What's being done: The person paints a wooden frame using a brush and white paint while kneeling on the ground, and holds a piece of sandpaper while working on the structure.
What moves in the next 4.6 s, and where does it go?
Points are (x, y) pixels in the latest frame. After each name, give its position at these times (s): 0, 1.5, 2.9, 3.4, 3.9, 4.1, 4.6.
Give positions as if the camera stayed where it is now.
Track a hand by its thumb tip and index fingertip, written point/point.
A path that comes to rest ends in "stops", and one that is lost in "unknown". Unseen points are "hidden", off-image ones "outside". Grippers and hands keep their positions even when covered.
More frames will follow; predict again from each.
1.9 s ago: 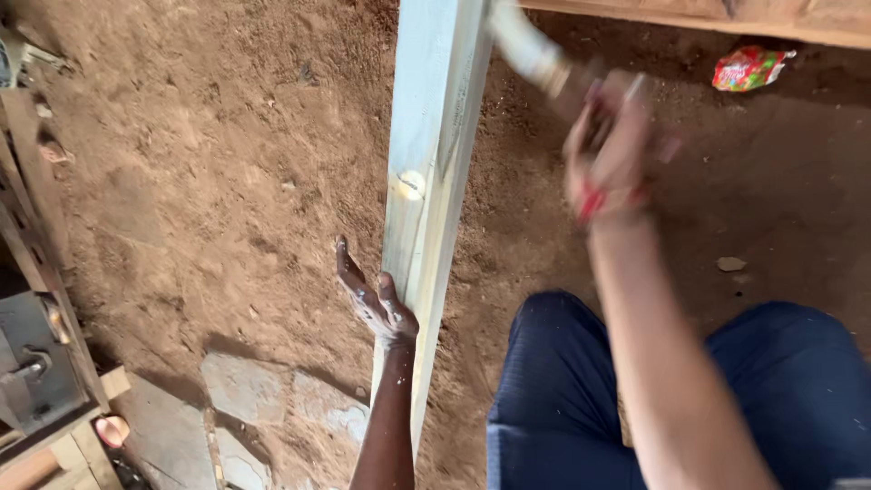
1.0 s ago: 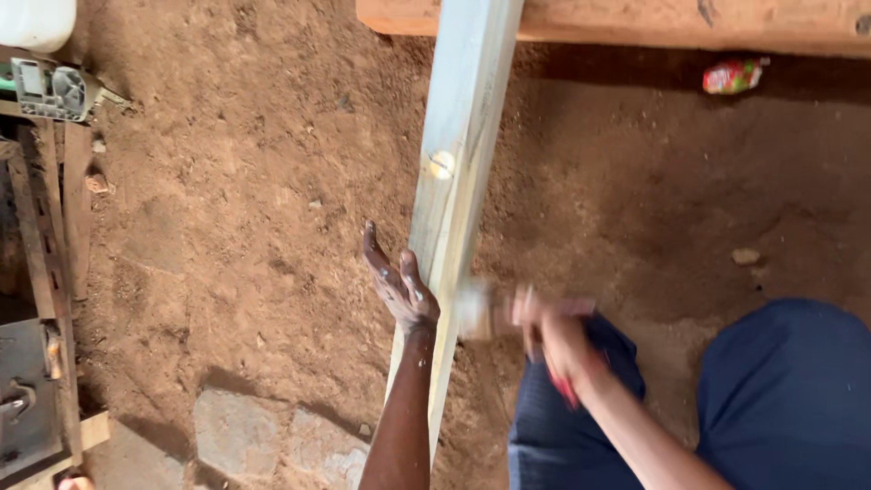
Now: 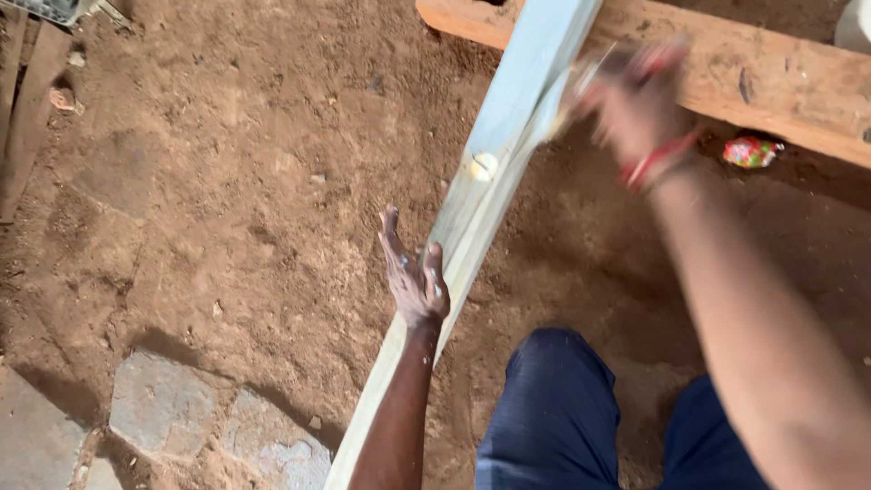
paintbrush with red handle: (588, 87) (591, 84) outside (719, 208) (399, 407) (397, 386) outside
left hand: (435, 243)/(388, 209) (429, 234)/(392, 200) (442, 228)/(391, 197) (408, 254)/(364, 220) outside/(247, 468) outside/(244, 481) outside/(238, 489)
right hand: (605, 84)/(622, 79) (607, 74)/(605, 72) outside unknown

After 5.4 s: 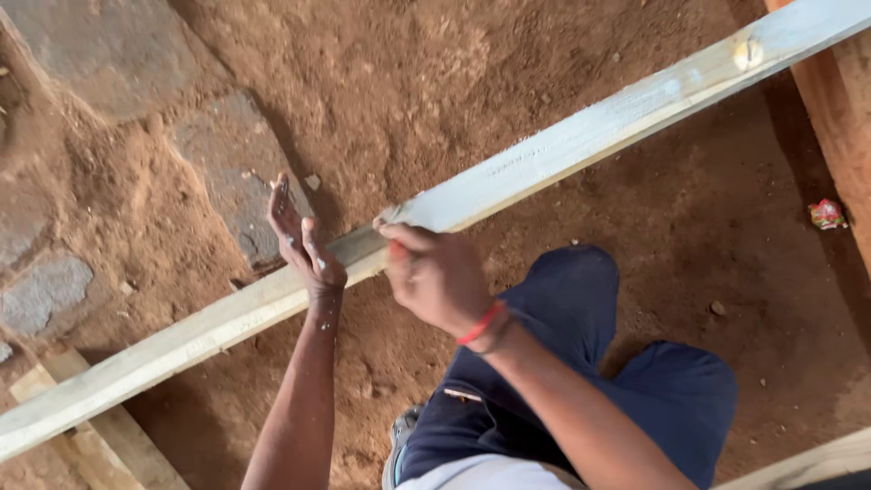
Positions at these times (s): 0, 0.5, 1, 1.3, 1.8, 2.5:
paintbrush with red handle: (396, 229) (787, 53) outside (634, 118) (813, 38) (736, 75)
left hand: (310, 213)/(279, 176) (318, 212)/(284, 176) (387, 205)/(349, 157) (397, 207)/(357, 160) stops
right hand: (411, 248)/(411, 229) (741, 53)/(741, 76) outside/(863, 14) (667, 108)/(664, 127) (786, 33)/(779, 46) (715, 71)/(712, 78)

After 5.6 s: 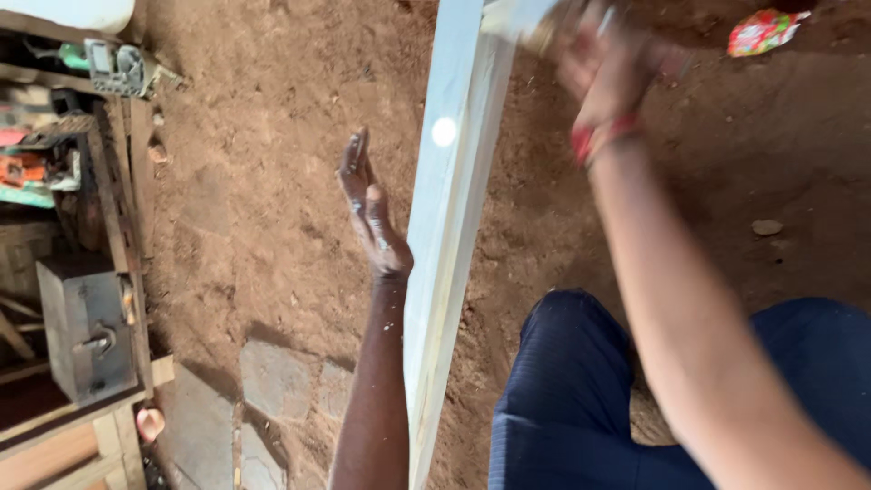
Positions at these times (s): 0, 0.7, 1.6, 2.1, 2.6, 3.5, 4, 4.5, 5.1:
paintbrush with red handle: hidden (482, 223) (445, 358) (431, 368) (456, 292) (457, 306) (467, 256) (479, 174) (501, 27)
left hand: (372, 189)/(349, 136) (350, 203)/(342, 158) (346, 210)/(332, 158) (319, 247)/(305, 198) (329, 243)/(317, 197) (336, 245)/(318, 195) (369, 187)/(353, 140) (333, 57)/outside (291, 13)/outside

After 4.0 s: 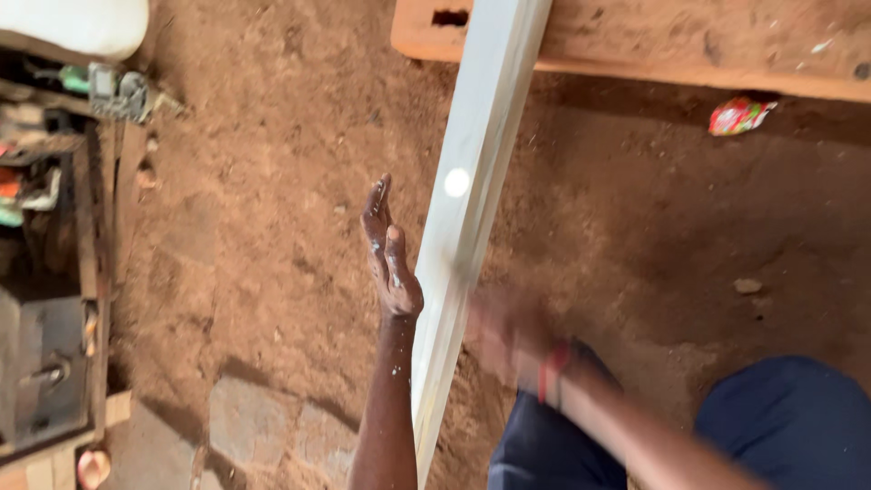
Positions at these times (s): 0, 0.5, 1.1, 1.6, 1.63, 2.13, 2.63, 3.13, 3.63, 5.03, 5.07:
paintbrush with red handle: (470, 299) (488, 222) (519, 97) outside outside outside (866, 65) outside outside (289, 416) (290, 411)
white paint bucket: hidden outside outside outside outside outside outside outside outside (313, 397) (309, 399)
left hand: (394, 229)/(378, 185) (388, 114)/(364, 60) (356, 75)/(341, 42) (391, 80)/(372, 52) (393, 75)/(375, 48) (439, 27)/outside (627, 48)/(627, 34) outside outside outside outside

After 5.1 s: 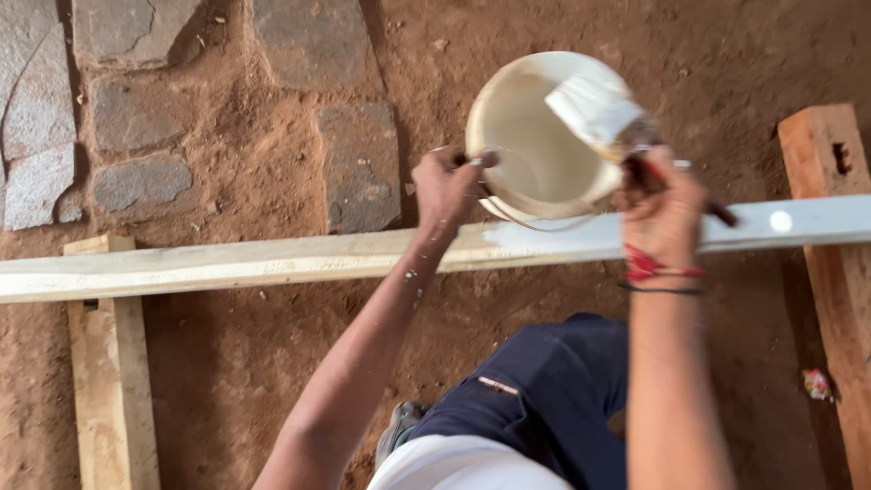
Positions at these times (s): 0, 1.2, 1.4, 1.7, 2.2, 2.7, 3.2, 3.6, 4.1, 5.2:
paintbrush with red handle: (629, 143) (507, 114) (516, 122) (538, 101) (560, 56) (456, 61) (302, 61) (123, 177) outside outside
white paint bucket: (550, 139) (456, 130) (456, 130) (456, 130) (456, 130) (456, 130) (456, 130) hidden hidden hidden
left hand: (489, 155)/(480, 156) (355, 206)/(334, 192) (362, 211)/(335, 188) (362, 209)/(337, 189) (361, 208)/(340, 189) (336, 206)/(321, 178) (20, 407)/outside outside outside outside
right hand: (661, 151)/(655, 156) (531, 125)/(524, 127) (534, 129)/(529, 133) (562, 104)/(544, 100) (582, 74)/(571, 75) (476, 55)/(458, 65) (327, 57)/(313, 71) (139, 164)/(136, 175) outside outside

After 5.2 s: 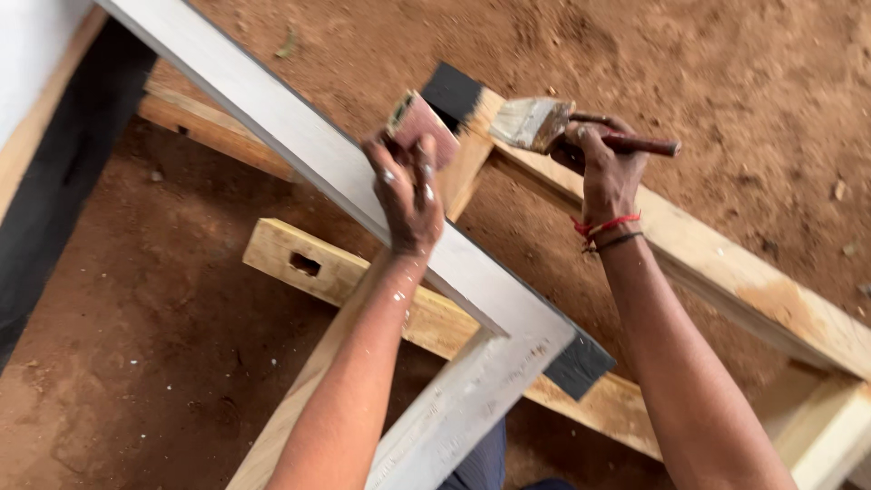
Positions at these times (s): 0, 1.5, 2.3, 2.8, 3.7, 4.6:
paintbrush with red handle: (561, 129) (528, 126) (558, 139) (701, 207) (551, 181) (519, 96)
left hand: (424, 140)/(401, 130) (435, 136)/(416, 129) (441, 132)/(419, 121) (439, 137)/(417, 127) (439, 136)/(417, 130) (436, 134)/(413, 123)
right hand: (579, 126)/(579, 117) (548, 130)/(549, 120) (567, 126)/(545, 128) (729, 195)/(721, 208) (531, 201)/(537, 170) (529, 89)/(525, 90)

